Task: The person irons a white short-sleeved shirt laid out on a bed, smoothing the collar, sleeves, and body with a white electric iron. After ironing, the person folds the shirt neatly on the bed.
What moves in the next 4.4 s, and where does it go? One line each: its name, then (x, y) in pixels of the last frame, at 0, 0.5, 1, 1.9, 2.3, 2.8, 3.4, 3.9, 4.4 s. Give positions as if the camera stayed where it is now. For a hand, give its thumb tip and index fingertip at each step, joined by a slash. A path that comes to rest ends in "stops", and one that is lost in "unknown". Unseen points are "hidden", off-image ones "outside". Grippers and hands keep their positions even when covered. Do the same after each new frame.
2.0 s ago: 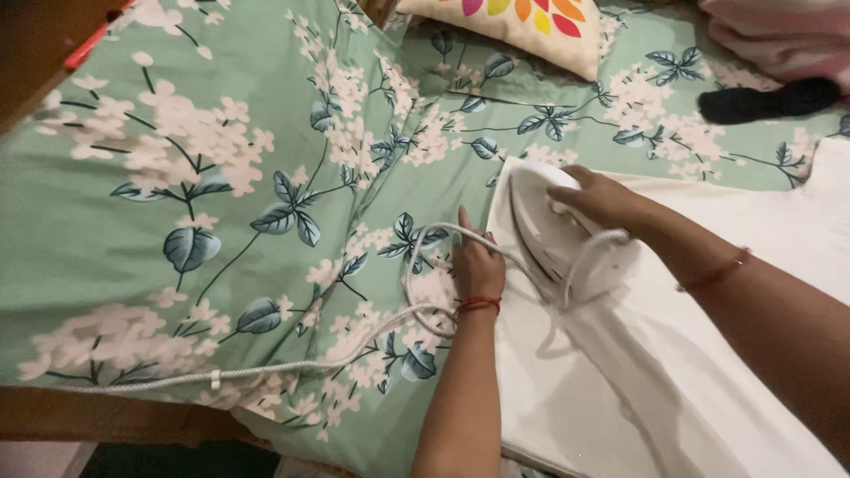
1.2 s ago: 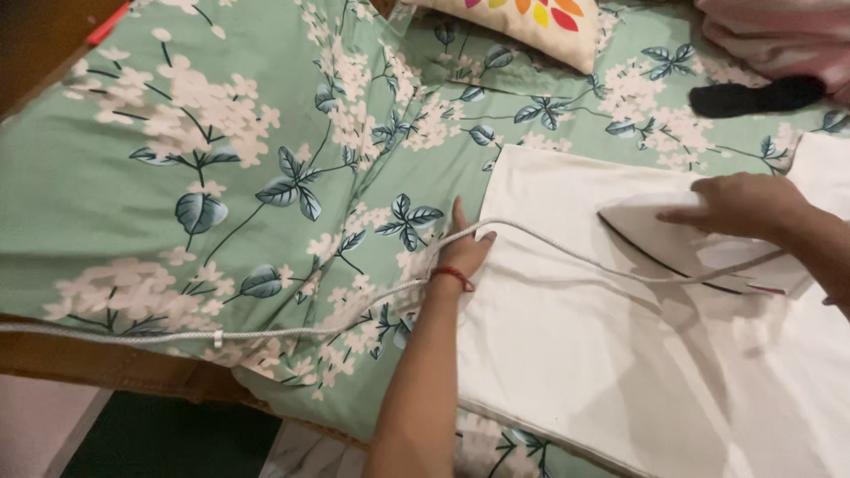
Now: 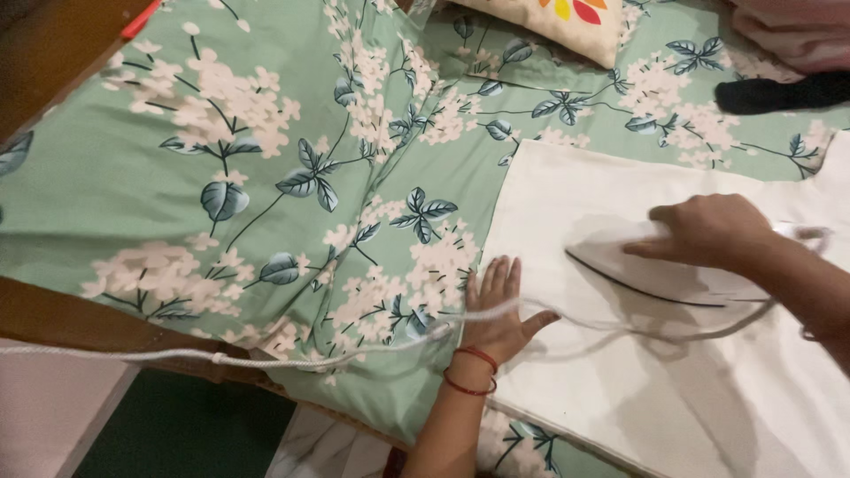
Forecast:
white electric iron: (664, 263) (577, 211) (601, 185) (823, 242) (807, 300) (807, 366) (621, 309) (658, 328) (561, 299)
left hand: (561, 317)/(515, 257) (528, 295)/(500, 261) (525, 293)/(502, 255) (528, 295)/(503, 255) (537, 290)/(491, 242) (491, 344)/(462, 304) (483, 365)/(453, 323) (474, 384)/(445, 341) (463, 377)/(435, 340)
right hand: (626, 255)/(659, 227) (540, 196)/(573, 182) (567, 164)/(604, 155) (799, 201)/outside (774, 280)/(817, 254) (793, 366)/(828, 324) (582, 295)/(611, 272) (614, 303)/(649, 279) (525, 287)/(552, 258)

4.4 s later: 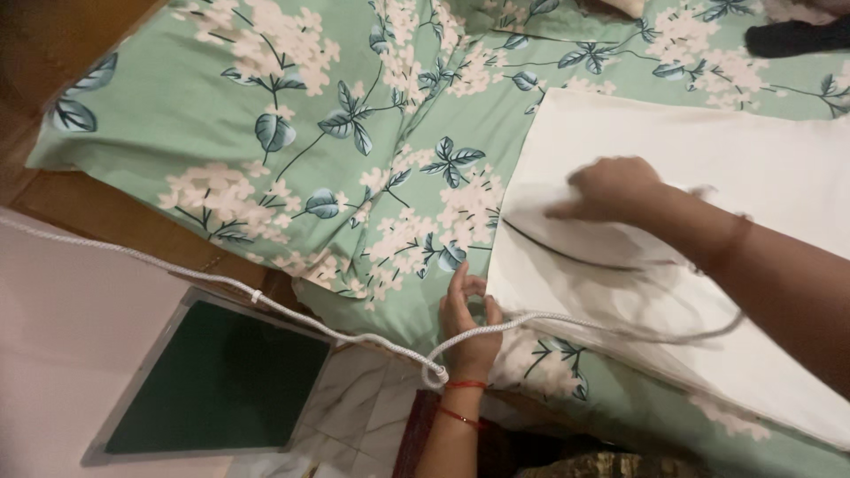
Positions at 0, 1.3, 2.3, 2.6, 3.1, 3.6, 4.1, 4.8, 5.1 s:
white electric iron: (584, 231) (727, 304) (696, 291) (652, 281) (633, 299) (592, 303) (692, 349) (799, 377) outside
white short-sleeved shirt: (697, 279) (714, 227) (723, 212) (712, 207) (840, 253) stops
left hand: (490, 300)/(465, 263) (517, 221)/(524, 212) (520, 270)/(504, 281) (509, 302)/(495, 281) (480, 305)/(472, 268) (483, 302)/(440, 268) (466, 330)/(412, 274) (653, 338)/(611, 282) (777, 384)/(771, 335)
right hand: (550, 219)/(577, 194) (695, 270)/(753, 278) (659, 265)/(710, 266) (608, 256)/(655, 249) (586, 279)/(620, 255) (539, 278)/(590, 266) (647, 340)/(683, 317) (741, 350)/(777, 325) outside

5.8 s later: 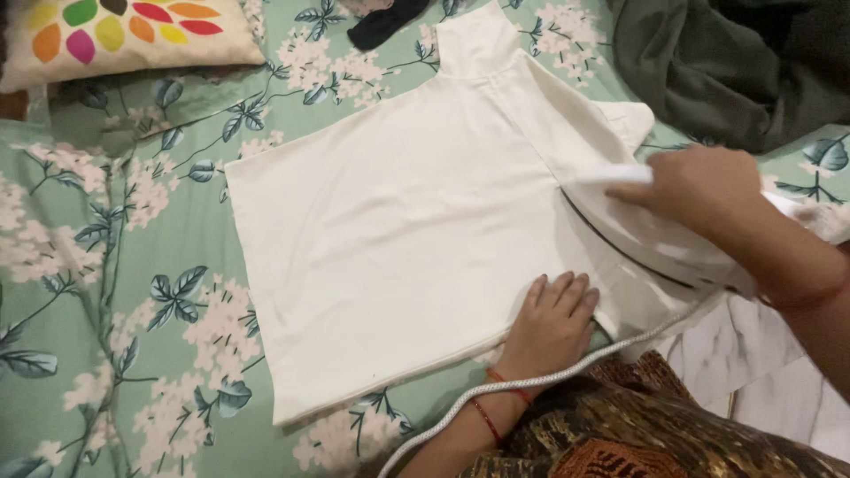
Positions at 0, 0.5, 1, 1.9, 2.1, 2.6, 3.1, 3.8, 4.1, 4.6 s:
white electric iron: (664, 232) (691, 241) (666, 254) (645, 261) (605, 207) (680, 276) (659, 248) (679, 193) (669, 215) (680, 290)
white short-sleeved shirt: (445, 226) (445, 226) (445, 226) (445, 226) (445, 226) (445, 226) (445, 226) (438, 212) (423, 199) (425, 197)
left hand: (590, 323)/(590, 290) (584, 319)/(588, 300) (582, 320)/(589, 308) (561, 321)/(567, 301) (571, 323)/(578, 304) (576, 322)/(580, 319) (571, 322)/(579, 317) (537, 245)/(549, 233) (473, 222)/(478, 193) (573, 210)/(604, 196)
right hand: (610, 197)/(665, 190) (647, 203)/(700, 193) (622, 224)/(669, 211) (597, 238)/(645, 230) (557, 183)/(602, 172) (638, 243)/(687, 233) (614, 219)/(657, 207) (651, 167)/(706, 157) (651, 189)/(701, 171) (654, 285)/(686, 251)

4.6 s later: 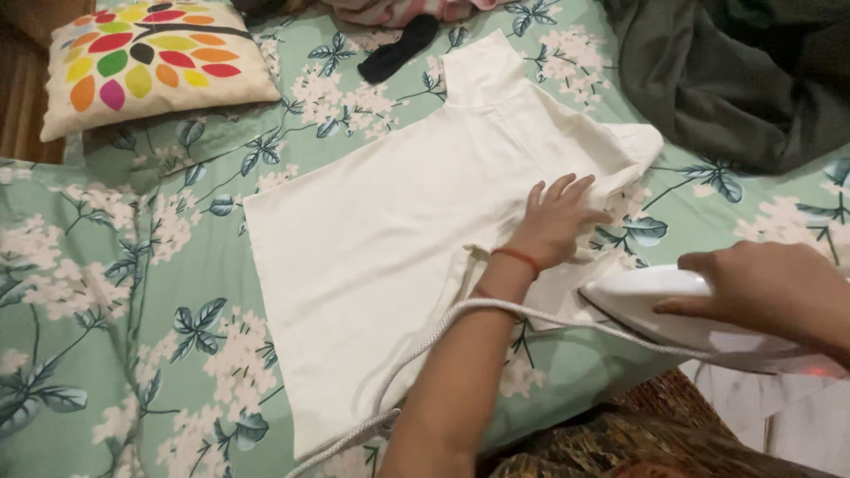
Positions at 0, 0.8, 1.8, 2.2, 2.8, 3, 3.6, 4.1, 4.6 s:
white electric iron: (691, 316) (636, 315) (272, 347) (127, 345) (159, 346) stops
white short-sleeved shirt: (432, 228) (413, 228) (413, 228) (413, 228) (413, 228) (413, 228) (454, 222) (479, 234) (471, 216)
left hand: (578, 236)/(608, 222) (453, 242)/(462, 224) outside outside (365, 436)/(354, 394) (363, 422)/(362, 382) (324, 421)/(327, 406) (306, 417)/(310, 396) (290, 323)/(297, 315)
right hand: (662, 312)/(695, 275) (601, 315)/(622, 269) (288, 343)/(282, 326) (156, 388)/(145, 354) (491, 282)/(463, 271) (632, 262)/(610, 250) (625, 260)/(609, 256) (744, 256)/(707, 258) (591, 117)/(594, 116)

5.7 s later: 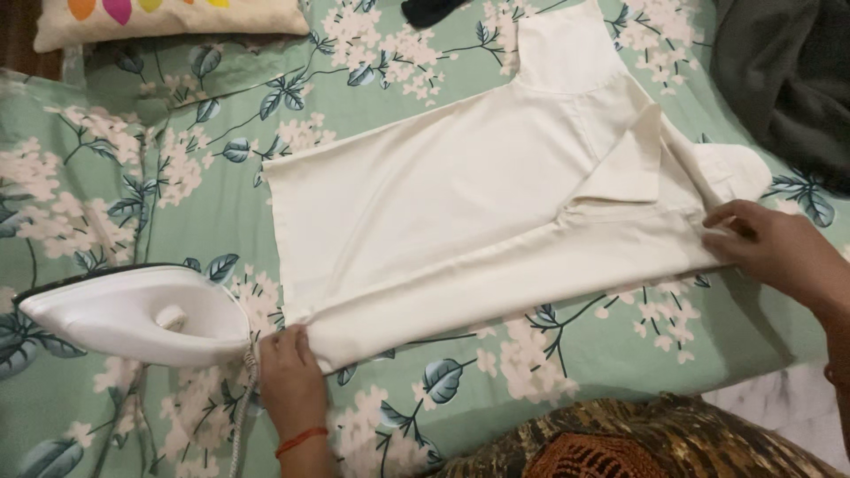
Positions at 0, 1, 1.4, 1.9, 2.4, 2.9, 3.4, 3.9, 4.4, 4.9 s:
white short-sleeved shirt: (505, 212) (491, 216) (494, 215) (505, 208) (481, 217) (489, 211) (505, 248) (474, 247) (486, 236) (476, 247)
left hand: (301, 335)/(299, 327) (605, 208)/(612, 199) (604, 253)/(598, 217) (489, 237)/(486, 202) (300, 167)/(299, 153) (282, 159)/(293, 154) (296, 291)/(309, 284) (574, 188)/(564, 188) (592, 202)/(570, 156) (582, 234)/(580, 193)
right hand: (711, 240)/(717, 226) (664, 135)/(655, 129) (692, 262)/(690, 255) (605, 200)/(598, 189) (584, 83)/(606, 59) (598, 67)/(598, 50) (683, 178)/(680, 183) (659, 149)/(666, 163) (658, 136)/(676, 102) (679, 130)/(676, 122)

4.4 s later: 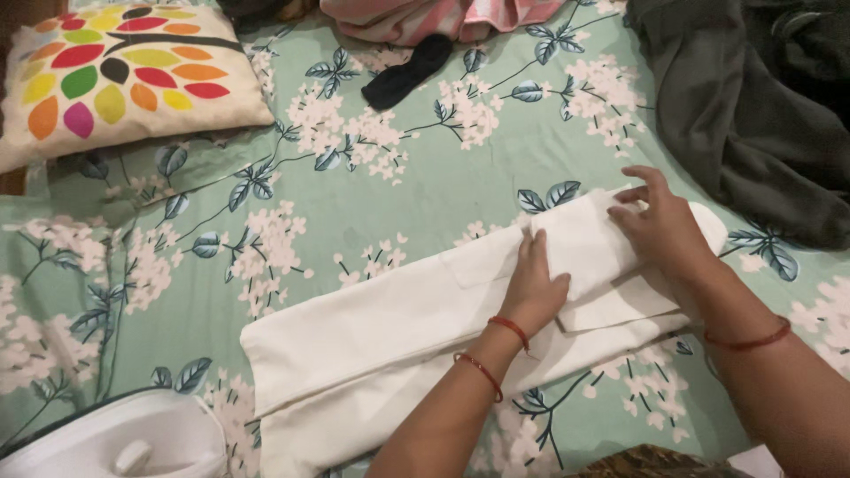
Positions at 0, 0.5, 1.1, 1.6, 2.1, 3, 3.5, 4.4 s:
white short-sleeved shirt: (465, 319) (456, 329) (459, 329) (455, 328) (487, 320) (490, 319) (476, 324) (489, 312)
left hand: (566, 275)/(539, 230) (560, 310)/(553, 268) (562, 309)/(574, 281) (573, 326)/(571, 281) (417, 358)/(410, 323) (266, 337)/(258, 321) (272, 337)/(244, 316) (332, 392)/(319, 383)
right hand: (619, 210)/(631, 176) (638, 200)/(635, 191) (698, 208)/(697, 217) (659, 237)/(656, 223) (637, 291)/(609, 268) (624, 194)/(617, 188) (608, 207)/(618, 178) (655, 279)/(675, 265)

